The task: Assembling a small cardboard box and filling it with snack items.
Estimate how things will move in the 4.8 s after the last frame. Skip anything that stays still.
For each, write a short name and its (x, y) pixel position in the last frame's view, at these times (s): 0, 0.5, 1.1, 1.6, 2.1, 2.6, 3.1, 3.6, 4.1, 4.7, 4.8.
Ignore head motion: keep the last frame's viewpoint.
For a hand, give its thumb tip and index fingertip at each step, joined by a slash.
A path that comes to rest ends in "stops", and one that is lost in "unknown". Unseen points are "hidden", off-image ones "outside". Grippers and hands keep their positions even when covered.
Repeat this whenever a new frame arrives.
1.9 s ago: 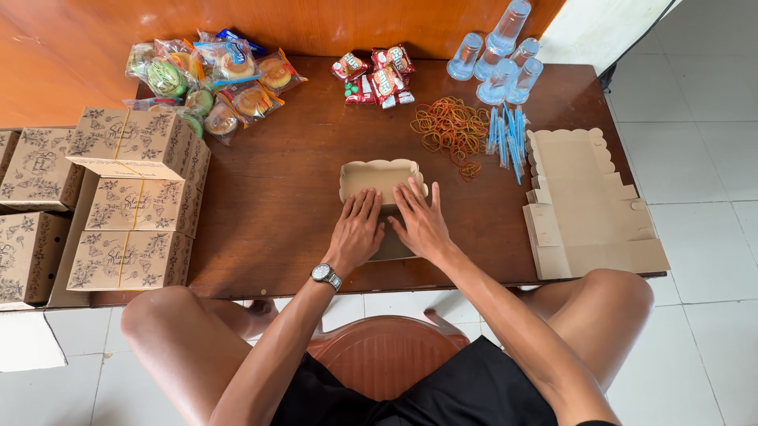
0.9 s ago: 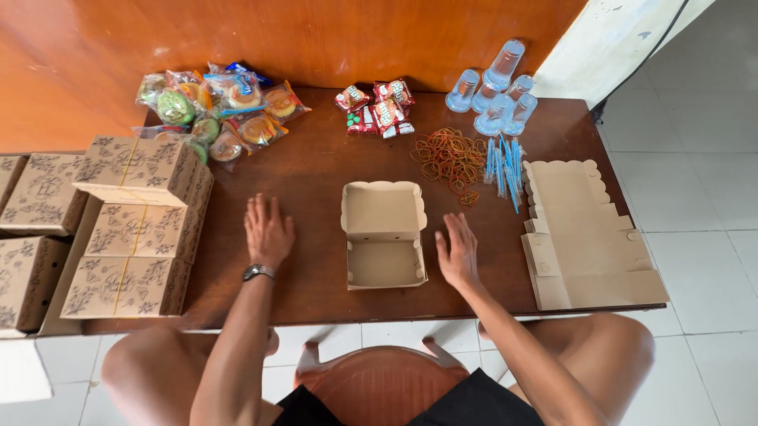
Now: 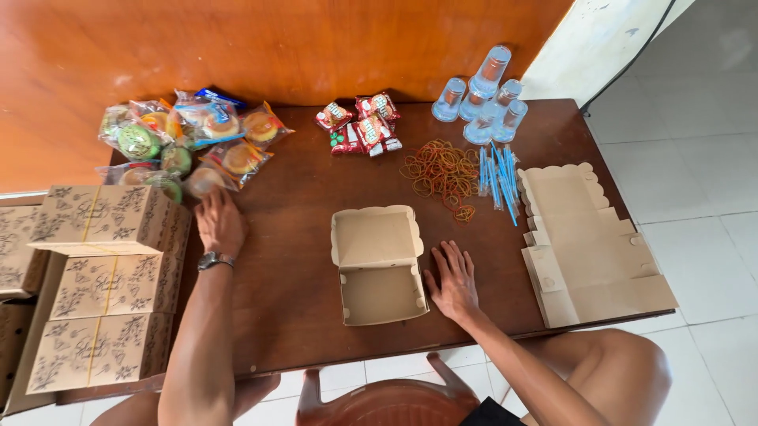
round pastry in clear wrapper: (205, 182) (275, 251) (375, 293) (385, 295) (369, 294) stops
left hand: (235, 214)/(222, 189) (284, 257)/(271, 232) (379, 291)/(347, 266) (401, 325)/(368, 262) (338, 289)/(318, 270) (362, 304)/(343, 268) (365, 300)/(342, 264) (329, 280)/(324, 260) (343, 292)/(337, 271) stops
right hand: (425, 272)/(433, 250) (423, 272)/(432, 251) (382, 314)/(382, 263) (385, 296)/(390, 268) (383, 294)/(386, 269) (376, 306)/(374, 282) (381, 309)/(377, 282) (389, 285)/(388, 271) (405, 164)/(408, 148) (374, 139)/(378, 127) (384, 139)/(381, 124)

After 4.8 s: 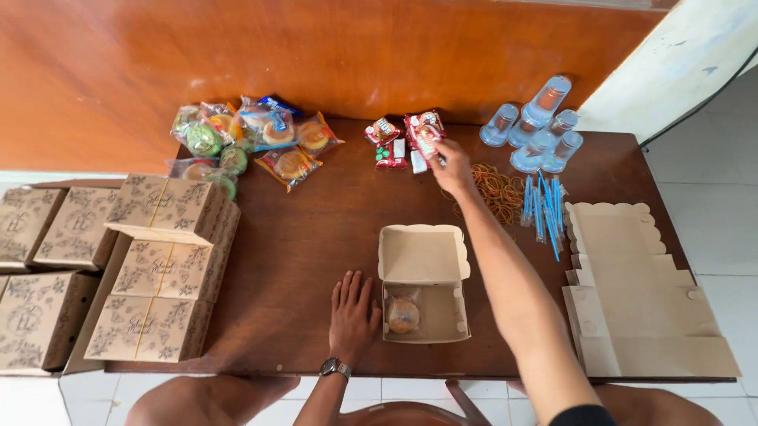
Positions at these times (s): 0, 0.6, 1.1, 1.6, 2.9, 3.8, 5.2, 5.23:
red Pilus snack packet: (426, 142) (488, 244) (424, 314) (407, 313) (403, 306) (408, 306) stops
left hand: (374, 304)/(371, 280) (369, 299)/(370, 284) (406, 316)/(390, 289) (393, 316)/(385, 288) (396, 301)/(379, 277) (398, 298)/(378, 274) (370, 296)/(372, 285) (370, 295)/(372, 285)
right hand: (432, 157)/(430, 142) (496, 234)/(514, 220) (431, 300)/(430, 277) (411, 309)/(408, 282) (397, 316)/(411, 300) (404, 317)/(413, 301) (535, 185)/(547, 175) (533, 184)/(546, 172)

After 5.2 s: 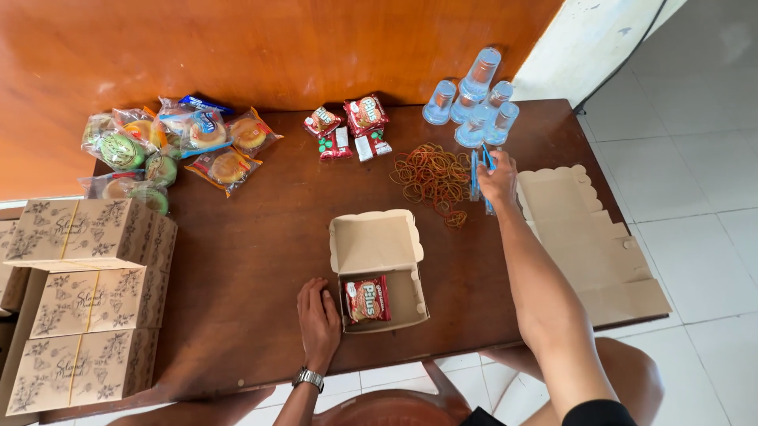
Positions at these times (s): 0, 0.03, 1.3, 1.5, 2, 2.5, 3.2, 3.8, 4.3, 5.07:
sealed plastic water cup: (475, 127) (475, 127) (501, 123) (475, 206) (394, 293) (397, 290) (399, 299) (400, 299) (403, 312) (403, 312)
left hand: (325, 294)/(327, 283) (325, 294)/(327, 283) (330, 291)/(330, 280) (333, 298)/(322, 271) (373, 336)/(377, 302) (370, 334)/(372, 303) (372, 337)/(375, 302) (369, 333)/(369, 303) (369, 336)/(372, 307) (368, 326)/(365, 305)
right hand: (481, 163)/(492, 152) (479, 162)/(491, 150) (485, 128)/(504, 106) (471, 206)/(487, 169) (383, 301)/(388, 270) (387, 302)/(391, 278) (400, 318)/(403, 305) (391, 322)/(395, 321) (454, 244)/(459, 236) (500, 214)/(497, 209)

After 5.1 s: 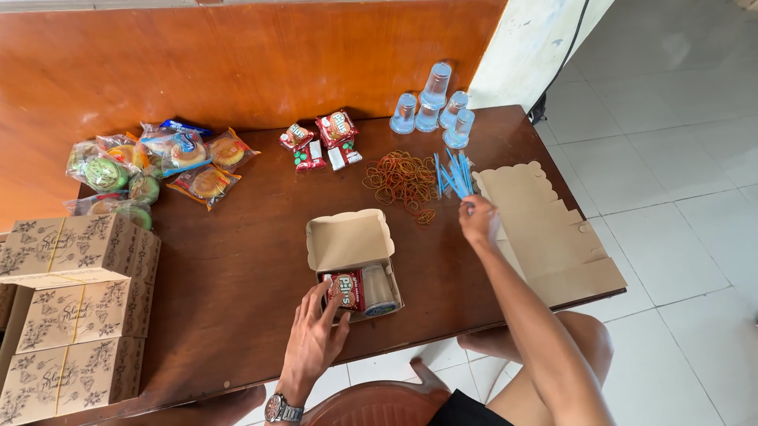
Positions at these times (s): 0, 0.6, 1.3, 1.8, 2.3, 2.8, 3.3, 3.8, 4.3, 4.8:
brown cardboard snack box: (353, 266) (353, 266) (353, 266) (353, 266) (353, 266) (354, 268) (353, 269) (358, 279) (358, 290) (359, 294)
wrapped blue straw: (456, 183) (350, 263) (309, 303) (335, 306) (355, 278) (356, 280) (356, 280) (356, 280) (356, 280) hidden
few wrapped blue straws: (463, 176) (362, 248) (467, 198) hidden hidden hidden hidden hidden hidden hidden
left hand: (346, 314)/(342, 295) (352, 304)/(350, 286) (324, 295)/(339, 296) (343, 299)/(352, 292) (316, 292)/(313, 282) (317, 284)/(298, 268) (299, 278)/(300, 261) (294, 277)/(307, 258) (284, 277)/(315, 267) (295, 274)/(318, 272)
right hand: (465, 205)/(462, 201) (393, 277)/(389, 271) (455, 220)/(472, 209) (365, 313)/(355, 304) (394, 277)/(390, 274) (396, 253)/(397, 244) (392, 243)/(399, 229) (395, 255)/(393, 242) (413, 274)/(392, 249) (405, 248)/(398, 265)

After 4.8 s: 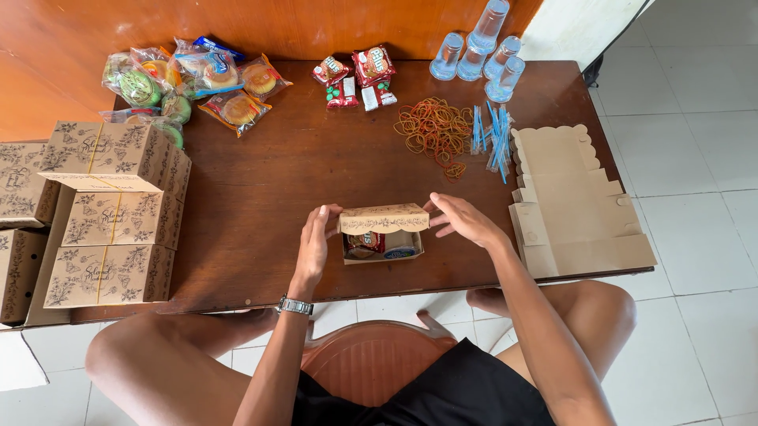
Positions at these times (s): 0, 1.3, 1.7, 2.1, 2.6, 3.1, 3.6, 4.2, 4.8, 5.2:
left hand: (322, 206)/(344, 208) (356, 239)/(339, 227) (356, 238)/(338, 229) (356, 236)/(338, 228) (355, 235)/(336, 228) (356, 235)/(337, 229) (354, 233)/(336, 227) (353, 234)/(338, 230) (352, 235)/(338, 234) (352, 238)/(339, 240)
right hand: (434, 195)/(423, 213) (415, 237)/(420, 208) (416, 237)/(422, 209) (418, 236)/(423, 206) (417, 236)/(423, 208) (413, 233)/(419, 216) (416, 229)/(419, 217) (414, 229)/(418, 227) (413, 229)/(420, 230) (412, 229)/(421, 235)

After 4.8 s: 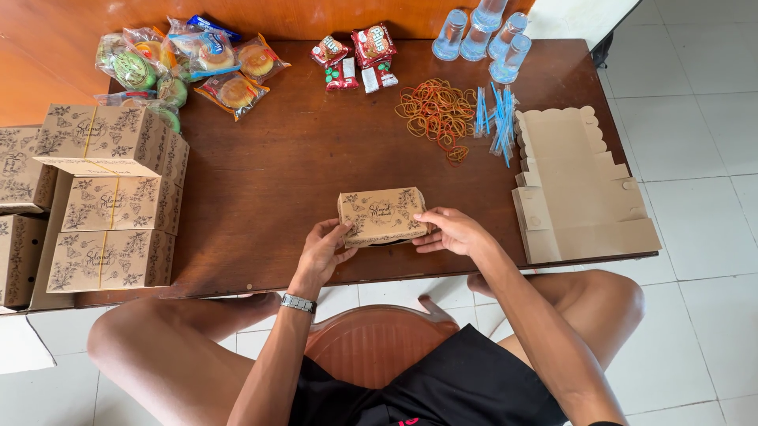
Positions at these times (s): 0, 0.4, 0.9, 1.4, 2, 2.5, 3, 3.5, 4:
left hand: (351, 223)/(337, 222) (352, 226)/(338, 228) (352, 225)/(341, 229) (351, 224)/(340, 229) (351, 226)/(341, 231) (352, 228)/(343, 233) (352, 228)/(339, 232) (349, 214)/(327, 192) (352, 220)/(334, 196)
right hand: (413, 216)/(421, 218) (412, 216)/(422, 222) (414, 218)/(421, 222) (414, 215)/(421, 222) (412, 219)/(421, 228) (413, 223)/(421, 229) (412, 224)/(420, 229) (425, 198)/(433, 183) (406, 211)/(414, 187)

